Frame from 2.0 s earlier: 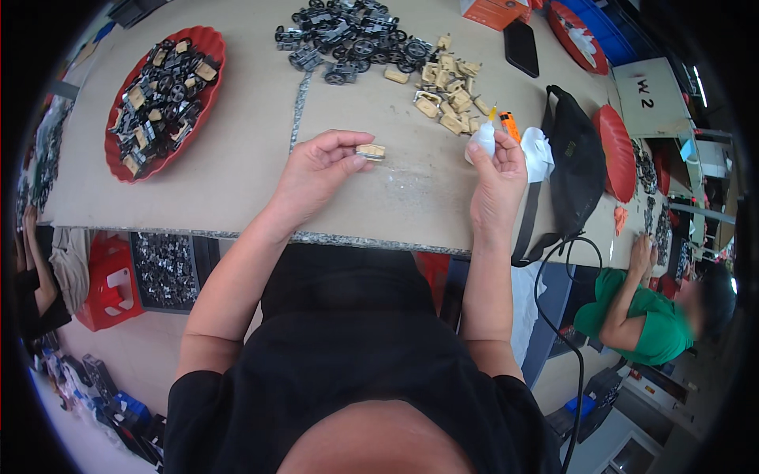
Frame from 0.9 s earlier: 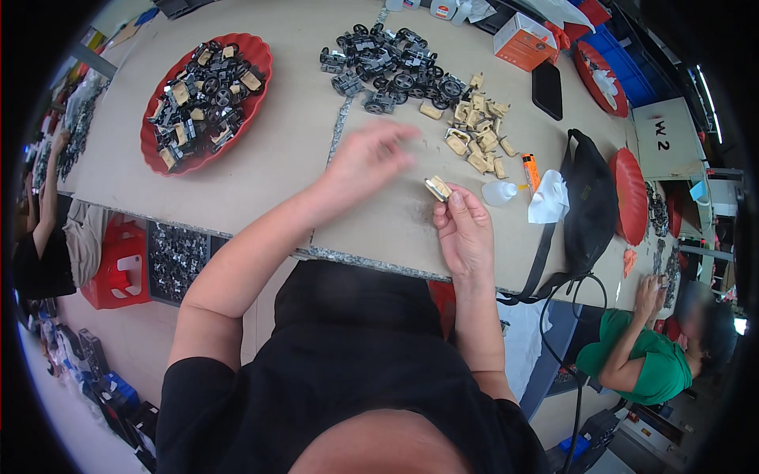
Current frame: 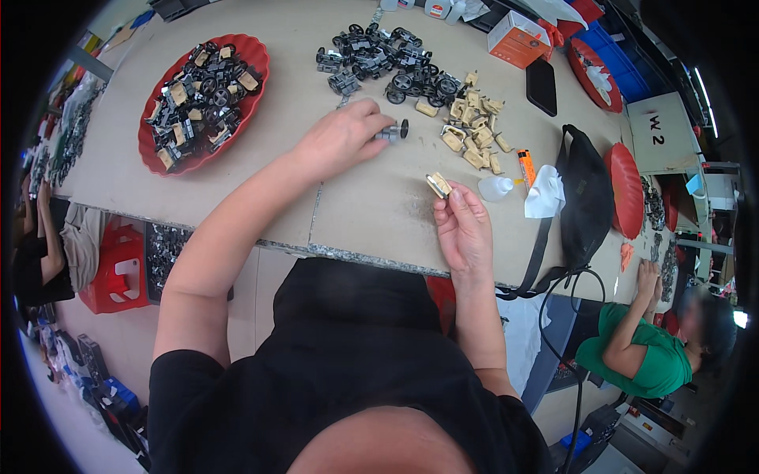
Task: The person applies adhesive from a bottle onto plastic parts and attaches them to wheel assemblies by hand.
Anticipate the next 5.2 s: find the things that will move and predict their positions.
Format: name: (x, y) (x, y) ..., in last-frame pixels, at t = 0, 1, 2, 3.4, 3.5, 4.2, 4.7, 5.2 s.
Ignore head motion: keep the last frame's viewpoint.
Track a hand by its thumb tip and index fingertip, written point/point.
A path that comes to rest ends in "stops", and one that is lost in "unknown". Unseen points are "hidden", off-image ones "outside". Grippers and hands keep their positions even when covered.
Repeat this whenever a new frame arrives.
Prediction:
beige plastic seat part: (439, 184) (438, 178) (397, 183) (387, 186) stops
black and gray wheel assembly: (390, 130) (400, 204) (378, 199) (367, 195) stops
left hand: (379, 145)/(391, 126) (390, 208)/(395, 179) (381, 213)/(387, 180) (380, 210)/(385, 171) (379, 208)/(384, 173) (369, 194)/(377, 169) (372, 195)/(377, 170) (372, 200)/(375, 173)
right hand: (459, 193)/(449, 184) (461, 189)/(448, 182) (416, 191)/(409, 186) (397, 195)/(393, 183) (398, 195)/(393, 182) (392, 193)/(387, 180) stops

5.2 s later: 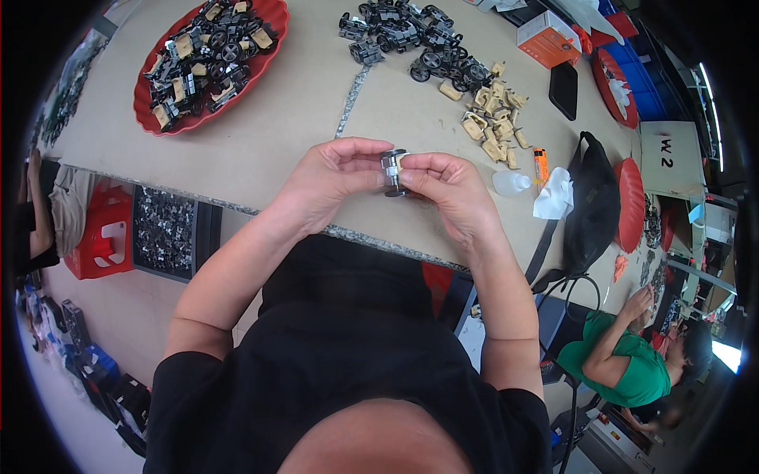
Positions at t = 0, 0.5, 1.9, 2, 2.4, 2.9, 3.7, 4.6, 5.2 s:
beige plastic seat part: (402, 166) (399, 161) (396, 177) (398, 175) (396, 177) (397, 178) (408, 184) (410, 181) (414, 180)
black and gray wheel assembly: (391, 173) (389, 168) (395, 184) (396, 182) (396, 184) (396, 185) (411, 192) (412, 174) (416, 189)
left hand: (385, 179)/(391, 150) (383, 176)/(390, 147) (381, 192)/(389, 173) (380, 189)/(387, 172) (380, 191)/(389, 175) (381, 193)/(392, 178) (401, 169)/(406, 166) (402, 185)/(405, 175) (396, 187)/(403, 170)
right hand: (406, 175)/(401, 165) (400, 175)/(397, 162) (404, 198)/(406, 177) (405, 197)/(407, 174) (407, 201)/(408, 181) (406, 200)/(406, 180) (435, 201)/(425, 183) (413, 186)/(410, 172) (419, 204)/(421, 179)

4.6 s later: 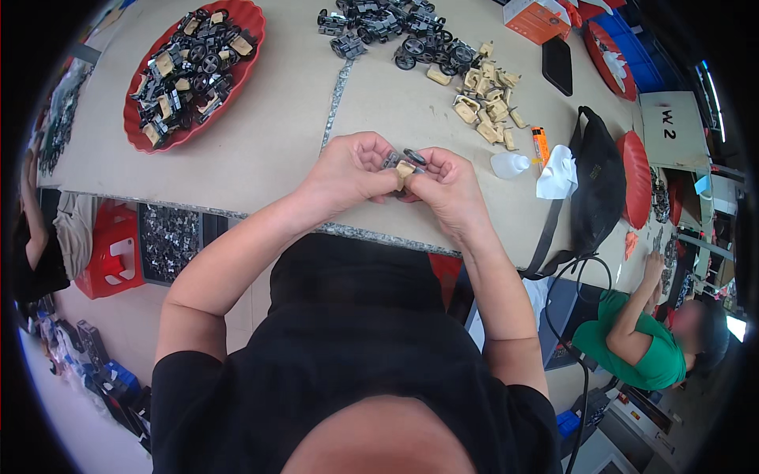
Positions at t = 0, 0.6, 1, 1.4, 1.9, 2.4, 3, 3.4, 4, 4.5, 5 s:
white glue bottle with yellow nozzle: (509, 165) (509, 165) (509, 165) (509, 165) (509, 165) (509, 163) (496, 170) (461, 153) (489, 158) (478, 164) (468, 174)
beige plastic seat part: (404, 172) (407, 171) (402, 170) (384, 165) (246, 48) hidden hidden hidden hidden hidden hidden
black and gray wheel assembly: (406, 165) (411, 179) (402, 177) (384, 172) (236, 61) hidden hidden hidden hidden hidden hidden
beige plastic seat part: (465, 110) (465, 110) (465, 110) (465, 110) (465, 110) (441, 122) (406, 140) (417, 173) (400, 154) stops
left hand: (397, 177)/(399, 167) (389, 180)/(395, 161) (381, 185)/(388, 168) (360, 177)/(367, 158) (256, 60)/(252, 40) (463, 128)/(465, 116) (403, 133)/(412, 121) (416, 181)/(427, 155) (404, 165)/(405, 148) (400, 169)/(405, 147) (398, 167)/(405, 146)
right hand: (408, 177)/(404, 162) (415, 194)/(414, 169) (407, 190)/(409, 170) (406, 197)/(407, 166) (523, 194)/(539, 189) (497, 173)/(518, 161) (499, 178)/(487, 153) (478, 160)/(456, 134) (505, 158)/(496, 149) (482, 164)/(482, 150) (465, 175)/(473, 158)

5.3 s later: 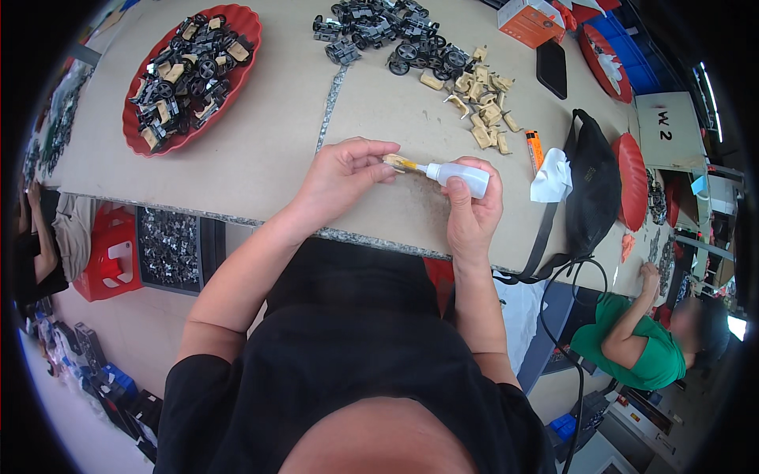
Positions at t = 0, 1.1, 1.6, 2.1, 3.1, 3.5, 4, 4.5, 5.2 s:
white glue bottle with yellow nozzle: (458, 178) (455, 180) (456, 180) (456, 180) (510, 178) (507, 180) (507, 180) (510, 179) (492, 173)
beige plastic seat part: (395, 162) (394, 162) (394, 162) (392, 159) (412, 168) stops
left hand: (391, 171)/(400, 150) (390, 171)/(400, 151) (389, 171)/(398, 151) (390, 166)/(396, 148) (406, 171)/(413, 155) (407, 168)/(417, 155) (413, 172)/(425, 158) (413, 174)/(424, 158) (410, 170)/(420, 154)
right hand: (454, 179)/(463, 164) (444, 183)/(457, 168) (446, 183)/(459, 168) (447, 182)/(460, 169) (503, 179)/(524, 173) (519, 199)/(532, 191) (449, 180)/(425, 176) (498, 183)/(519, 177) (508, 174)/(501, 161)

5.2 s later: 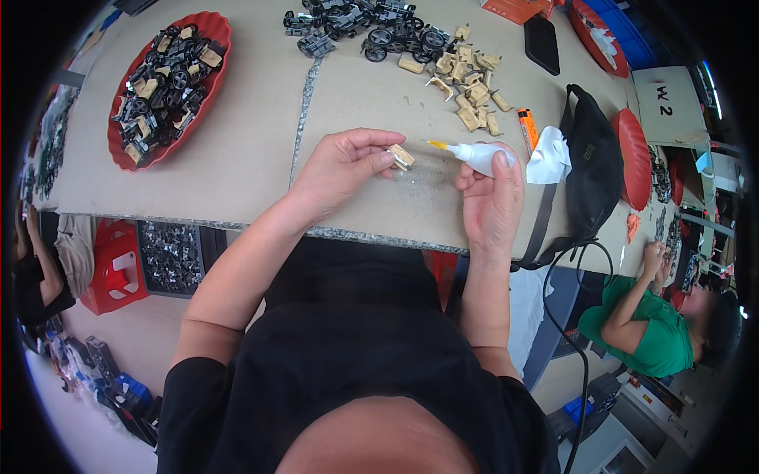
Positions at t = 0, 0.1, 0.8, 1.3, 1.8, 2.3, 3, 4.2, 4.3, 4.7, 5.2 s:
white glue bottle with yellow nozzle: (482, 156) (481, 159) (470, 165) (466, 168) (468, 172) (512, 160) (505, 160) stops
beige plastic seat part: (401, 156) (402, 157) (401, 159) (401, 160) (398, 157) (399, 155) (412, 161) (428, 137) (418, 123) (388, 139) (384, 148)
black and gray wheel assembly: (315, 45) (315, 45) (315, 45) (315, 45) (315, 45) (315, 45) (315, 45) (353, 126) (364, 160) (359, 163) (368, 159)
right hand: (499, 156)/(492, 143) (495, 157)/(490, 146) (480, 166)/(478, 152) (473, 171)/(475, 154) (468, 175)/(479, 159) (505, 159)/(521, 150) (461, 177)/(447, 167) (449, 144)/(431, 138) (438, 132)/(422, 127) (410, 143)/(396, 145) (397, 156)/(391, 155)

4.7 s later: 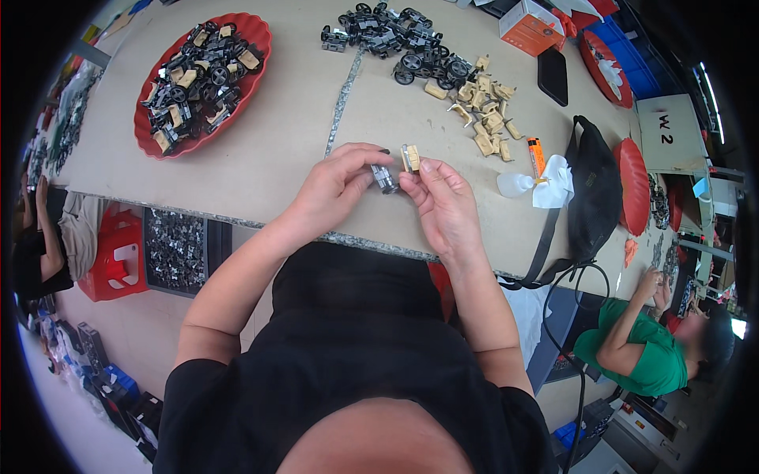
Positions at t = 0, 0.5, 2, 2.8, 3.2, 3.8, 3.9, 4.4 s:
beige plastic seat part: (410, 158) (407, 166) (397, 168) (393, 173) (391, 179) (391, 187) stops
black and gray wheel assembly: (383, 178) (392, 174) (391, 179) (389, 182) (387, 186) (389, 194) stops
left hand: (369, 178)/(390, 164) (380, 177)/(395, 167) (391, 197)/(387, 166) (390, 196)/(382, 169) (392, 202)/(384, 168) (379, 201)/(382, 180) (379, 206)/(382, 186) (379, 206)/(384, 189)
right hand: (431, 163)/(417, 164) (418, 175)/(412, 173) (405, 178)/(401, 167) (401, 201)/(395, 174) (397, 217)/(393, 179) (395, 209)/(397, 186) stops

